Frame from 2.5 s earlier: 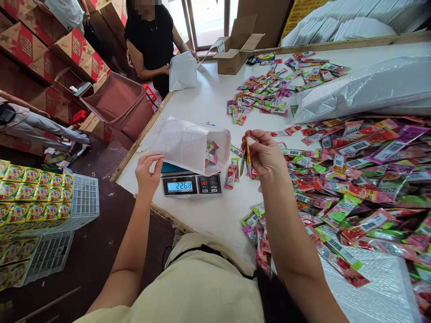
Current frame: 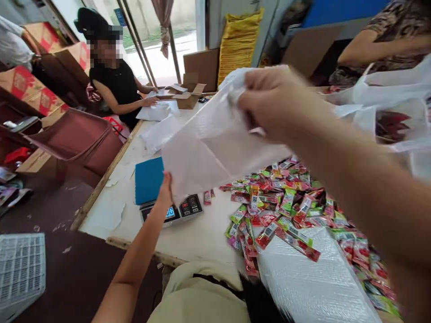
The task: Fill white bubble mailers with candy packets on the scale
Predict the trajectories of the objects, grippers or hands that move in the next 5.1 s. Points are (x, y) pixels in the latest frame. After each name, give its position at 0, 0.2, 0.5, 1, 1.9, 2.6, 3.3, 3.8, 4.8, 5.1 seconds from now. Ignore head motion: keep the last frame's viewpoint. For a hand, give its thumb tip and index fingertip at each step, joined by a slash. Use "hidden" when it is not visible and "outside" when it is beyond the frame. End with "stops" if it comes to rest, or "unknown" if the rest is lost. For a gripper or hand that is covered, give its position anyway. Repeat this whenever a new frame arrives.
white bubble mailer: (219, 139) (164, 161) (167, 178) (171, 176) stops
bunch of candy packets: hidden hidden hidden hidden hidden (216, 179) (251, 174) hidden hidden hidden
right hand: (232, 101)/(228, 106) (181, 151)/(172, 141) (193, 172)/(184, 169) (191, 189)/(177, 172) (196, 180)/(184, 171) (223, 183)/(215, 174) (251, 183)/(252, 167) (182, 184)/(176, 170) (226, 191)/(224, 175) unknown

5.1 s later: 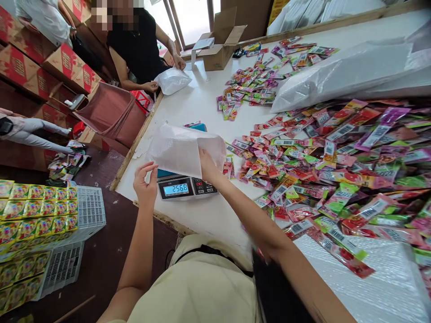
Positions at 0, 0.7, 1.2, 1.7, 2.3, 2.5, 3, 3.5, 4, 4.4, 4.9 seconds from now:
bunch of candy packets: hidden (236, 167) (213, 165) (212, 172) (272, 179) (275, 177) hidden hidden hidden hidden hidden
bunch of candy packets: hidden hidden hidden hidden hidden hidden hidden hidden (290, 178) (276, 176) hidden

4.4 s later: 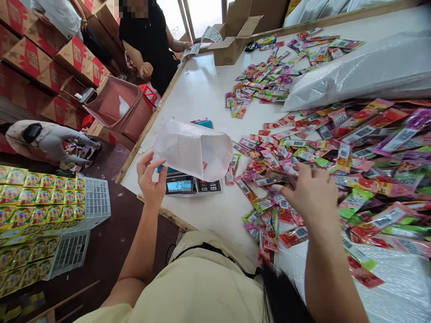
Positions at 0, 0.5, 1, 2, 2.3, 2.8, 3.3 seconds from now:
bunch of candy packets: hidden hidden hidden hidden (226, 158) (266, 168) hidden
left hand: (167, 167)/(165, 161) (161, 167)/(161, 163) (167, 165)/(167, 162) (165, 165)/(165, 162) (170, 164)/(169, 161) (172, 164)/(172, 161) (176, 162)/(176, 159)
right hand: (275, 180)/(280, 172) (199, 159)/(196, 159) (251, 162)/(246, 162) (201, 145)/(198, 144) (240, 166)/(237, 166) (281, 178)/(282, 176) (237, 167)/(226, 153)

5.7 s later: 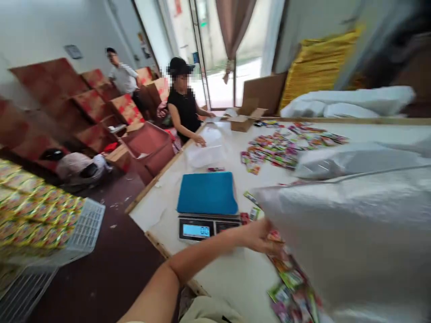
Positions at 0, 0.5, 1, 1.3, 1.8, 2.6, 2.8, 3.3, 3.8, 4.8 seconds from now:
bunch of candy packets: hidden hidden hidden hidden hidden (346, 245) (363, 257) hidden hidden hidden

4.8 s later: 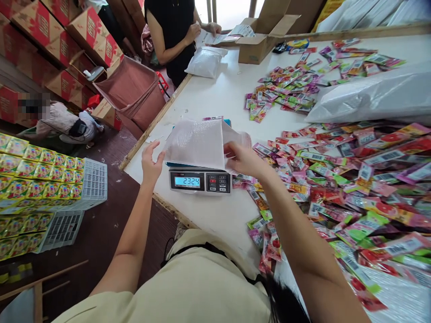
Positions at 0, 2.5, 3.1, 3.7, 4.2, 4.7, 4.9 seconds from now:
white bubble mailer: hidden outside (340, 178) (199, 138) (204, 141) stops

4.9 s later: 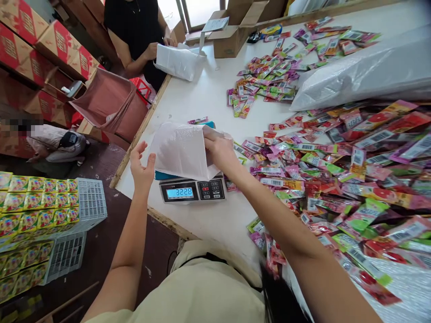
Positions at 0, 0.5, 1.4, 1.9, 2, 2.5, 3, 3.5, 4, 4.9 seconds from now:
bunch of candy packets: hidden hidden hidden hidden hidden (243, 152) (328, 170) (286, 165) (270, 197) (247, 228)
left hand: (154, 152)/(146, 142) (154, 159)/(150, 151) (158, 161)/(155, 152) (150, 162)/(146, 155) (150, 162)/(147, 156) (155, 162)/(152, 156) (158, 161)/(155, 155) (179, 172)/(177, 164) (266, 189)/(256, 186) (265, 232)/(251, 230)
right hand: (205, 145)/(196, 148) (246, 153)/(243, 151) (334, 185)/(319, 175) (198, 150)/(190, 143) (204, 147)/(194, 141) (262, 165)/(260, 161) (335, 185)/(339, 175) (296, 184)/(306, 174) (278, 207)/(279, 203) (220, 154)/(205, 140)

